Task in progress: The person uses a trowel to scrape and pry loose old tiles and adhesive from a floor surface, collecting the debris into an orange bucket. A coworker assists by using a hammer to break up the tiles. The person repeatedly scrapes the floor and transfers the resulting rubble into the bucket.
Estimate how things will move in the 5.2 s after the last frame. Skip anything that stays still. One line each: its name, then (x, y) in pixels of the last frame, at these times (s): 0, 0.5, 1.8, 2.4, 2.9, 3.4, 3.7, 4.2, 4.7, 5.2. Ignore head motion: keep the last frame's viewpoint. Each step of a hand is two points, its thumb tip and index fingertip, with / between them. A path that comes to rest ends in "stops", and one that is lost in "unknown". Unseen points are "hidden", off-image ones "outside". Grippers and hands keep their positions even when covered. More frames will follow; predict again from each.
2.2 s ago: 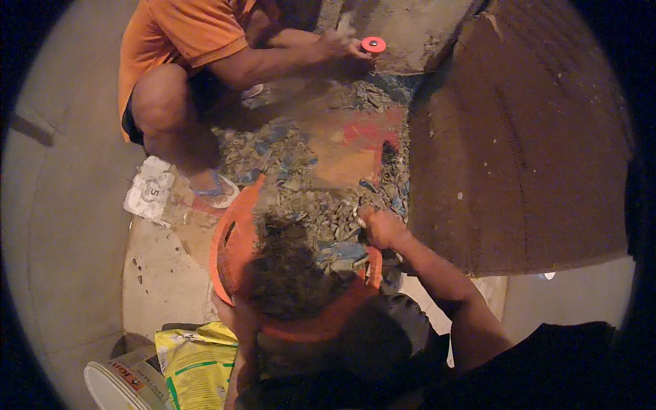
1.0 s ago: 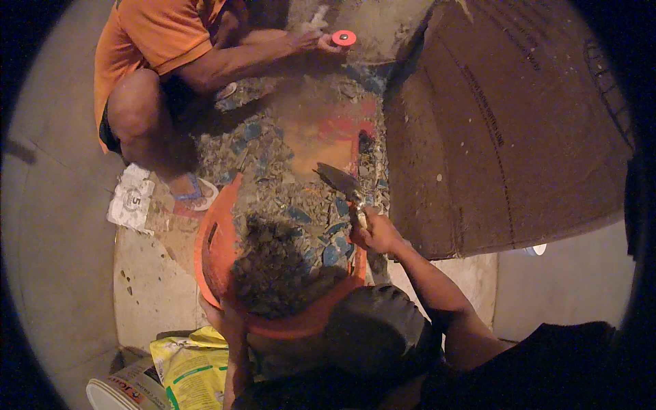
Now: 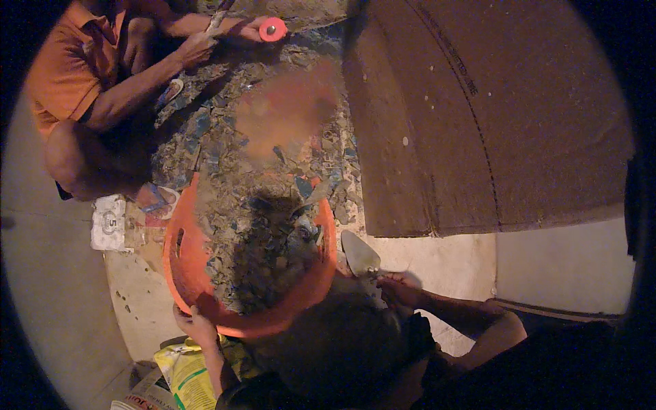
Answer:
metal trowel with wooden handle: (367, 264) (361, 253) (360, 222) (353, 200) (355, 199) (341, 188) (324, 172) (325, 161) (347, 134) (299, 144)
right hand: (381, 279)/(380, 287) (369, 267)/(370, 276) (368, 248)/(365, 254) (353, 241)/(356, 239) (347, 223)/(350, 222) (340, 212)/(340, 213) (328, 191)/(327, 195) (336, 199)/(337, 192) (343, 154)/(351, 155) (320, 157)/(325, 151)

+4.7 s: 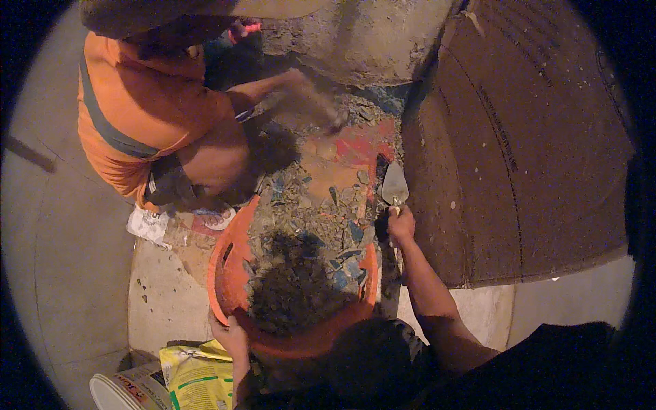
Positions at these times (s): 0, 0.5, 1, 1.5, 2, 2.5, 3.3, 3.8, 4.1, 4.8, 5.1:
metal trowel with wooden handle: (396, 193) (353, 194) (333, 198) (321, 242) (333, 167) (316, 195) (305, 178) (316, 217) (315, 200) (395, 232) (395, 232)
left hand: (230, 320)/(214, 306) (230, 320)/(215, 305) (230, 317)/(216, 304) (228, 308)/(219, 303) (230, 304)/(221, 302) (225, 302)/(218, 302) (231, 312)/(220, 303) (231, 311)/(221, 305) (233, 312)/(220, 304) (227, 242)/(226, 253) (234, 257)/(236, 262)
right hand: (390, 210)/(396, 212) (370, 209)/(374, 205) (347, 208)/(346, 204) (350, 253)/(351, 240) (343, 190)/(348, 179) (327, 209)/(326, 197) (334, 199)/(331, 189) (341, 225)/(328, 223) (357, 219)/(348, 203) (381, 263)/(371, 277) (384, 268)/(366, 278)

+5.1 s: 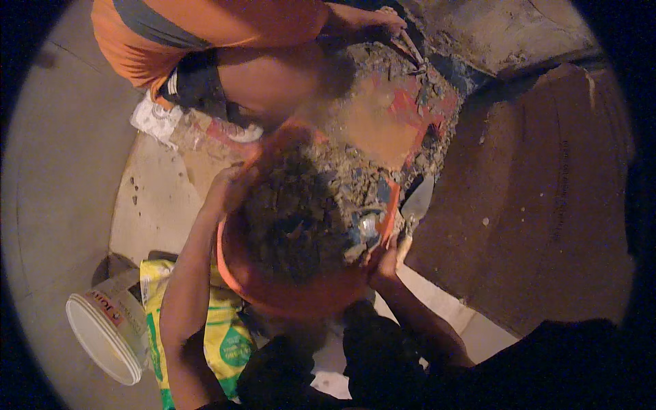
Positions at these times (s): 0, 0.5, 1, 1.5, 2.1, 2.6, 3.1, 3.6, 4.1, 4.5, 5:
orange plastic scoop bucket: (308, 222) (332, 271) (364, 359) outside outside outside (260, 409) (257, 400) (261, 399) (252, 401) (250, 401)
yellow and green sack: (210, 336) (210, 336) (210, 336) (210, 336) (210, 336) (210, 336) (210, 336) (210, 336) (210, 336) (152, 331) (143, 334)
left hand: (256, 171)/(254, 175) (245, 288)/(246, 297) outside outside outside outside (204, 406)/(191, 390) (195, 392)/(191, 376) (197, 391)/(195, 378) (187, 372)/(189, 364) (174, 355)/(178, 347)
right hand: (397, 235)/(375, 235) (424, 275)/(406, 273) (467, 349)/(444, 341) outside (306, 407)/outside (283, 386)/(296, 384) (280, 362)/(286, 351) (275, 342)/(270, 327) (274, 333)/(264, 315) (264, 352)/(266, 329) (267, 322)/(273, 306)

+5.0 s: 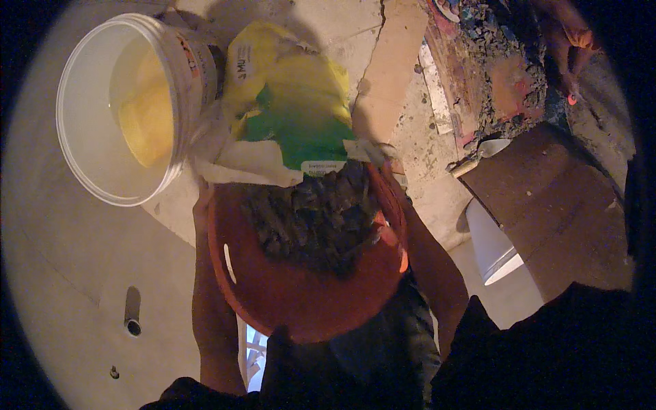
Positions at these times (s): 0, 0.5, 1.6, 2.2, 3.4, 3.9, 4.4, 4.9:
orange plastic scoop bucket: (309, 251) (328, 277) (335, 328) (329, 324) (361, 341) (376, 367) (358, 364) (344, 388)
yellow and green sack: (287, 108) (288, 115) (295, 127) (288, 137) (288, 148) (300, 143) (298, 140) (297, 146)
left hand: (208, 173)/(212, 163) (209, 219)/(213, 205) (162, 241)/(189, 218) (167, 251)/(188, 224) (183, 291)/(212, 277) (160, 327)/(194, 309) (147, 295)/(178, 273) (139, 356)/(153, 326)
right hand: (372, 159)/(371, 147) (386, 169)/(375, 159) (418, 207)/(404, 197) (405, 159)/(390, 152) (408, 171)/(393, 161) (436, 193)/(417, 182) (473, 175)/(418, 168) (486, 303)/(454, 299)

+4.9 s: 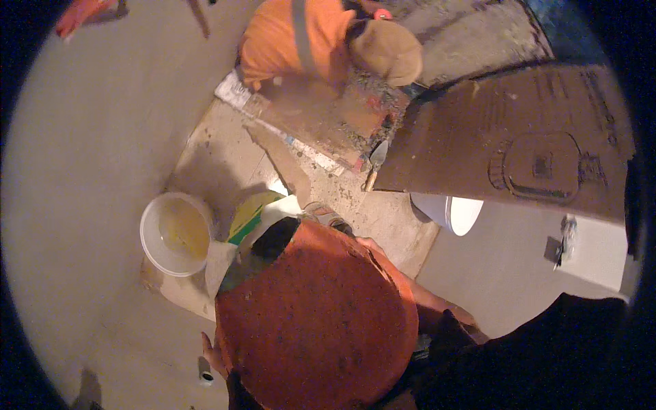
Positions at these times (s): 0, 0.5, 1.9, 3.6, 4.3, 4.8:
orange plastic scoop bucket: (316, 316) (354, 249) (294, 151) (272, 155) (285, 162) (279, 161)
metal trowel with wooden handle: (377, 159) (377, 159) (377, 158) (350, 149) (360, 154) (367, 166)
left hand: (203, 333)/(211, 326) (229, 192)/(260, 185) (258, 143)/(257, 132) (230, 156)/(230, 141) (251, 159)/(246, 148) (237, 162)/(232, 155)
right hand: (357, 228)/(336, 237) (400, 209)/(379, 213) (360, 181)/(374, 172) (359, 159)/(356, 163) (362, 173)/(362, 173) (362, 182)/(361, 183)

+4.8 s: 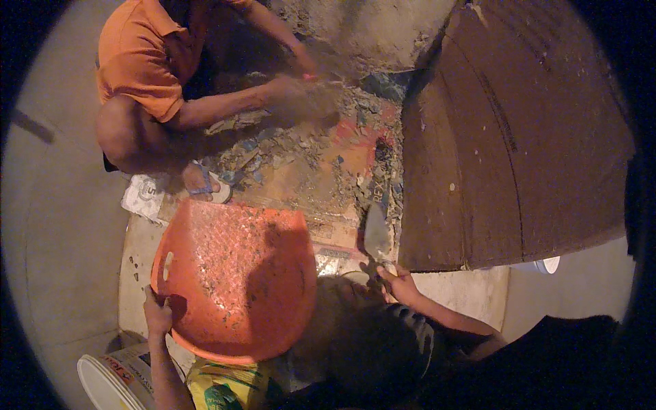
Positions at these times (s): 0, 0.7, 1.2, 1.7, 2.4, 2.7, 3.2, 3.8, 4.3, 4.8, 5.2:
orange plastic scoop bucket: (234, 280) (236, 279) (249, 281) (253, 286) stops
metal trowel with wooden handle: (377, 240) (363, 227) (390, 210) (382, 178) (397, 168) (393, 180) (395, 190) (378, 186) (375, 189) (377, 193) (394, 202)
left hand: (167, 299)/(157, 290) (166, 300)/(158, 286) (170, 295)/(165, 270) (174, 297)/(166, 273) (181, 292)/(172, 272) (182, 294)/(173, 273) (180, 296)/(168, 274) (186, 298)/(173, 276) (180, 302)/(167, 279) (177, 303)/(162, 281) (182, 297)/(169, 274)
right hand: (379, 271)/(378, 272) (360, 261)/(367, 261) (377, 224)/(387, 225) (372, 192)/(377, 191) (376, 181)/(381, 181) (371, 191)/(375, 190) (373, 203)/(377, 205) (365, 215)/(368, 211) (364, 219)/(366, 217) (362, 216)/(366, 213) (375, 227)/(381, 224)

